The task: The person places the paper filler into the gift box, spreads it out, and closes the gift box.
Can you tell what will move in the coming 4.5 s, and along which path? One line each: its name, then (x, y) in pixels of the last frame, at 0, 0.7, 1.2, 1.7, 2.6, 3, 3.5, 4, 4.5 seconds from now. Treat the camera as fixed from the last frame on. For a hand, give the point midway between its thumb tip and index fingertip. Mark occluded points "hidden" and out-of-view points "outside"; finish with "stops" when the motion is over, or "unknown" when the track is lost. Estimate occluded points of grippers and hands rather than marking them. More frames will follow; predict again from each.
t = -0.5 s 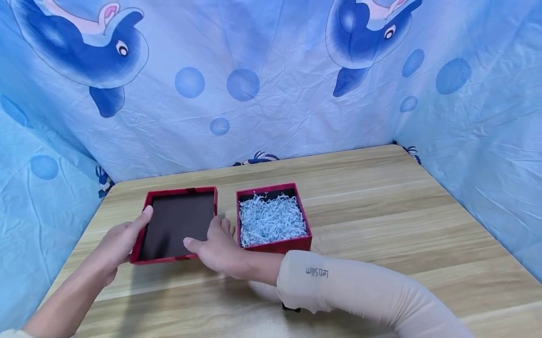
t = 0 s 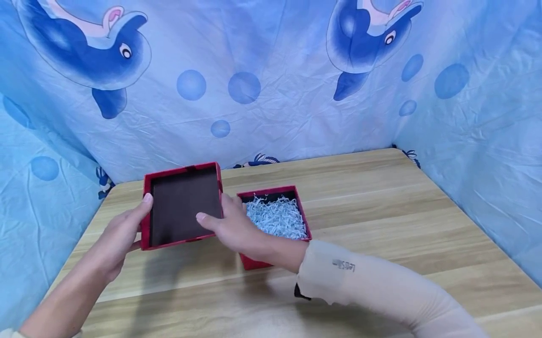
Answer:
red gift box lid with ribbon bow: (183, 206) (224, 190) (256, 186) (264, 179) (265, 173) (266, 176) (269, 186) (270, 192) (272, 196)
left hand: (146, 206) (183, 192) (218, 189) (225, 185) (217, 171) (220, 183) (225, 198) (227, 213) (229, 221)
right hand: (198, 205) (246, 183) (282, 182) (294, 174) (306, 167) (305, 172) (303, 185) (302, 204) (303, 211)

